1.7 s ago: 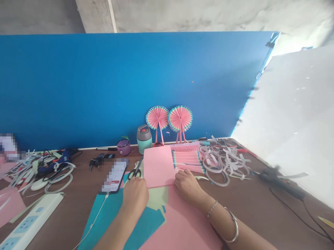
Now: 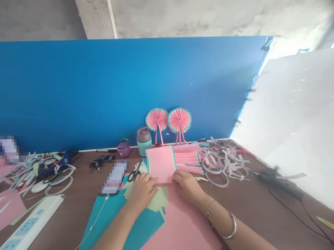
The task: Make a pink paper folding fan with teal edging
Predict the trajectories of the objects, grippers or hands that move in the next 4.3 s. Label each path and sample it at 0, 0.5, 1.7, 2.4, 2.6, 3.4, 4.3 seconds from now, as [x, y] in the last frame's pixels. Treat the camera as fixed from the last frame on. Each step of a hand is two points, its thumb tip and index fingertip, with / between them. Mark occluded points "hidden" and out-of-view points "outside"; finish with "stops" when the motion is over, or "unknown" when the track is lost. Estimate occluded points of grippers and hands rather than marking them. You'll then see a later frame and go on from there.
left hand: [154, 184]/[159, 180] [151, 185]/[153, 190] [148, 184]/[156, 183] [146, 183]/[155, 187] [144, 183]/[152, 189] [160, 184]/[162, 190] [151, 179]/[155, 181]
right hand: [178, 180]/[174, 184] [179, 183]/[175, 188] [179, 181]/[173, 180] [182, 187]/[178, 190] [182, 187]/[179, 191] [178, 184]/[172, 185] [175, 189]/[168, 184]

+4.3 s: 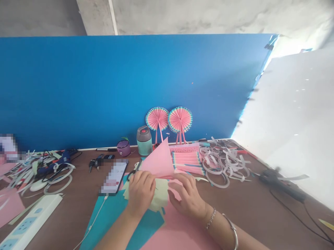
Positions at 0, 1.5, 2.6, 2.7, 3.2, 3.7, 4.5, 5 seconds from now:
pink paper sheet with teal edging: [159, 162] [161, 173] [161, 172] [161, 172] [161, 173] [160, 177] [163, 165] [166, 168]
left hand: [151, 179]/[155, 181] [150, 186]/[152, 189] [149, 190]/[164, 190] [149, 191]/[166, 190] [142, 190]/[154, 196] [137, 179]/[144, 184] [160, 184]/[162, 181] [149, 182]/[157, 175]
right hand: [175, 189]/[168, 185] [181, 186]/[178, 189] [180, 186]/[174, 185] [179, 186]/[170, 183] [183, 192]/[177, 195] [181, 188]/[174, 188] [172, 181]/[175, 186] [178, 190]/[176, 189]

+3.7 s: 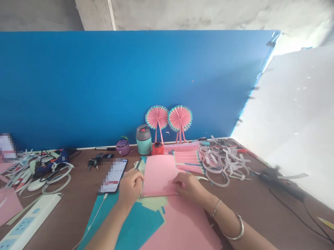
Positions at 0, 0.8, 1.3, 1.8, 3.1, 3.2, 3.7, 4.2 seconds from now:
pink paper sheet with teal edging: [160, 176] [163, 164] [166, 167] [156, 170] [157, 173] stops
left hand: [137, 178]/[144, 183] [159, 183]/[162, 180] [148, 181]/[156, 174] [159, 186]/[165, 185] [144, 185]/[147, 187] [144, 186]/[148, 187] [146, 185]/[156, 186] [140, 186]/[152, 193]
right hand: [180, 187]/[173, 187] [172, 180]/[174, 185] [177, 189]/[175, 188] [174, 187]/[172, 190] [176, 181]/[173, 184] [176, 182]/[173, 184] [175, 183]/[168, 184] [178, 187]/[172, 191]

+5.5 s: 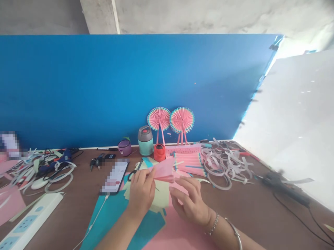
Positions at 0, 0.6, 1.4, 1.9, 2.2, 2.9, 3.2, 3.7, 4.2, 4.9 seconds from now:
left hand: [151, 179]/[157, 168] [154, 189]/[157, 194] [149, 186]/[152, 188] [147, 187]/[151, 187] [147, 187]/[152, 189] [146, 187]/[158, 193] [139, 181]/[150, 181] [158, 183]/[161, 184] [148, 179]/[155, 171] [159, 189]/[164, 187]
right hand: [177, 190]/[168, 187] [178, 191]/[172, 193] [179, 185]/[176, 190] [180, 186]/[176, 187] [180, 186]/[176, 188] [179, 190]/[172, 193] [180, 189]/[172, 191] [174, 184]/[170, 183] [181, 188]/[177, 183] [177, 190]/[172, 191]

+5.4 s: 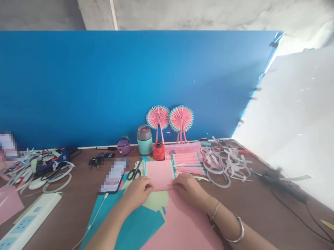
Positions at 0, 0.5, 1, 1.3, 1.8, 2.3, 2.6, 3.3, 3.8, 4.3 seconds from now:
pink paper sheet with teal edging: [159, 175] [158, 173] [159, 174] [158, 173] [158, 173] [157, 171] [159, 169] [155, 165] [160, 173] [159, 177]
left hand: [150, 187]/[153, 193] [147, 183]/[150, 184] [146, 184]/[150, 185] [146, 183]/[155, 185] [146, 187]/[160, 190] [136, 177]/[145, 176] [149, 181]/[153, 188] [145, 175]/[150, 169] [156, 185]/[162, 186] [148, 188]/[153, 193]
right hand: [178, 185]/[174, 189] [177, 180]/[176, 185] [178, 182]/[176, 184] [177, 181]/[173, 181] [176, 185]/[169, 187] [178, 182]/[171, 185] [175, 178]/[171, 179] [176, 187]/[168, 184] [176, 185]/[173, 187] [178, 184]/[173, 186]

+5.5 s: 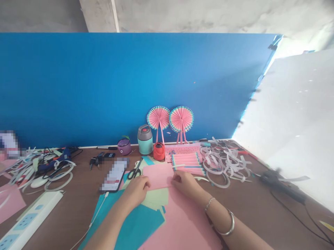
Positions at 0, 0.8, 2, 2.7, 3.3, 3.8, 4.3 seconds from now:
pink paper sheet with teal edging: [159, 176] [159, 176] [157, 165] [159, 177] stops
left hand: [144, 186]/[150, 189] [141, 188]/[149, 196] [152, 177]/[161, 170] [149, 187]/[154, 192] [148, 184]/[152, 187] stops
right hand: [175, 182]/[176, 183] [179, 186]/[171, 189] [174, 187]/[167, 178] [177, 185]/[170, 185] [177, 182]/[173, 185] stops

